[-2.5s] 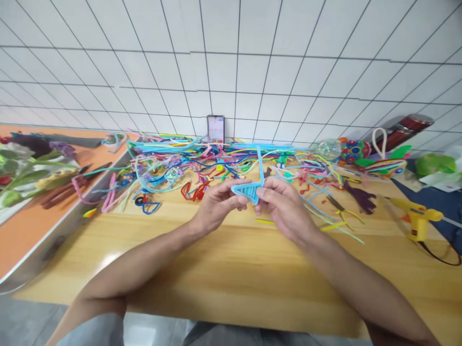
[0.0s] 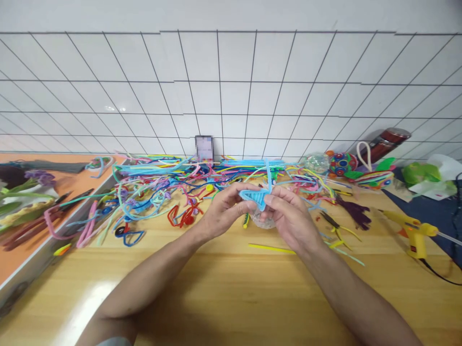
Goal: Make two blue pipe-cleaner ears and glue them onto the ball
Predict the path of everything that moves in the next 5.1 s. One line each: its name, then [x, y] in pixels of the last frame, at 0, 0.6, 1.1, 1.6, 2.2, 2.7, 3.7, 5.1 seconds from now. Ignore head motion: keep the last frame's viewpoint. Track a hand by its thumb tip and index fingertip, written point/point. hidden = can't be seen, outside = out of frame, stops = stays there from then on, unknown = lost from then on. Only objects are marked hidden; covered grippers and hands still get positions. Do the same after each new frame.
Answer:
light blue pipe cleaner with triangular loop: [270, 185] [273, 182] [267, 200] [266, 230] [263, 240] [260, 239] [252, 237] [244, 240]
small blue woven pipe-cleaner ear: [256, 197] [256, 197] [239, 245] [234, 243] [230, 240] [230, 240] [230, 240] hidden
left hand: [257, 205]/[259, 193] [260, 209]/[261, 189] [240, 253]/[245, 235] [261, 254]/[259, 260] [255, 267]/[258, 266] [258, 260]/[254, 265] [251, 247]/[251, 251] [250, 245]/[251, 241]
right hand: [263, 196]/[270, 204] [263, 195]/[270, 203] [259, 214]/[268, 221] [258, 245]/[262, 246] [256, 251]/[262, 247] [252, 250]/[257, 245] [256, 248]/[257, 249] [256, 249]/[255, 250]

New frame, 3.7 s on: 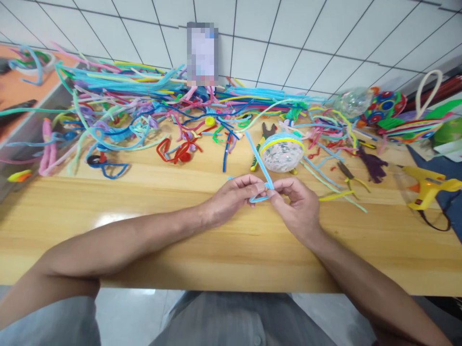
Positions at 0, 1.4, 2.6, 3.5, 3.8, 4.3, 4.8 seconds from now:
light blue pipe cleaner with triangular loop: [266, 177] [257, 179] [259, 176] [272, 198] [263, 199] stops
left hand: [269, 185]/[263, 191] [267, 183]/[265, 181] [269, 190]/[264, 189] [267, 193]/[273, 186] [268, 191]/[272, 184] [270, 195]/[269, 185] [270, 193]/[266, 187]
right hand: [267, 189]/[268, 190] [268, 190]/[267, 191] [269, 185]/[273, 188] [279, 179]/[278, 183] [269, 189]/[270, 193] [267, 188]/[267, 193] [269, 186]/[270, 185]

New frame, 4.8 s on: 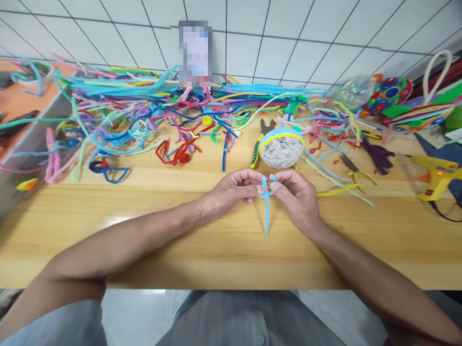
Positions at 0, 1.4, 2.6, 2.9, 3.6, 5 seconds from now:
light blue pipe cleaner with triangular loop: [266, 197] [262, 184] [278, 204] [282, 189] [254, 203] [279, 197]
left hand: [270, 190]/[266, 184] [272, 195]/[260, 194] [262, 196]/[258, 199] [266, 208]/[257, 208] [265, 191]/[257, 196] [266, 194]/[261, 196]
right hand: [269, 183]/[270, 182] [269, 188]/[269, 193] [269, 193]/[261, 193] [270, 189]/[265, 188] [261, 188]/[262, 181] [290, 222]/[286, 216]

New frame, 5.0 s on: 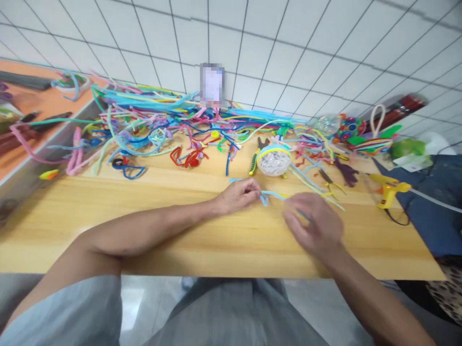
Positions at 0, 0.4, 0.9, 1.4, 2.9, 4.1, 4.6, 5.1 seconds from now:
light blue pipe cleaner with triangular loop: [273, 195] [266, 169] [250, 158] [256, 156] [275, 179] [280, 170] [267, 173] [270, 167]
clear ball with yellow and blue bands: [274, 160] [270, 153] [264, 137] stops
yellow hot glue gun: [390, 188] [390, 188] [390, 188] [390, 188] [390, 188] [390, 188] [390, 188] [349, 191]
left hand: [262, 193]/[258, 196] [259, 174]/[252, 180] [251, 162]/[243, 169] [254, 166]/[247, 171] [261, 192]/[263, 189] [270, 180]/[258, 188] [263, 183]/[254, 188] [258, 179]/[257, 181]
right hand: [281, 213]/[279, 205] [270, 170]/[278, 144] [263, 151]/[270, 128] [268, 156]/[272, 135] [266, 180]/[263, 186] [279, 164]/[275, 175] [358, 180]/[358, 184] unknown

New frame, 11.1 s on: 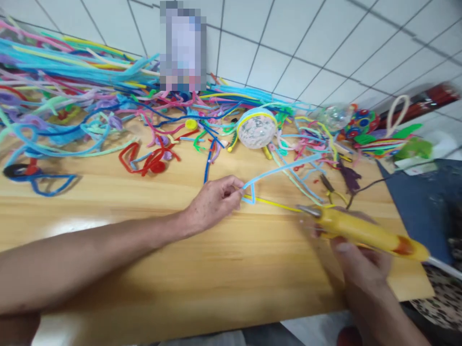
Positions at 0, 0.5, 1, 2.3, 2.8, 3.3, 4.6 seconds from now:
light blue pipe cleaner with triangular loop: [261, 177] [257, 181] [259, 177] [258, 172] [259, 175] [261, 178] [254, 219]
yellow hot glue gun: hidden hidden [404, 208] [384, 213] stops
left hand: [245, 193]/[244, 195] [243, 191]/[240, 196] [247, 189]/[242, 194] [245, 186]/[242, 190] [244, 187]/[244, 191] [244, 189]/[244, 192] [259, 194]/[246, 196]

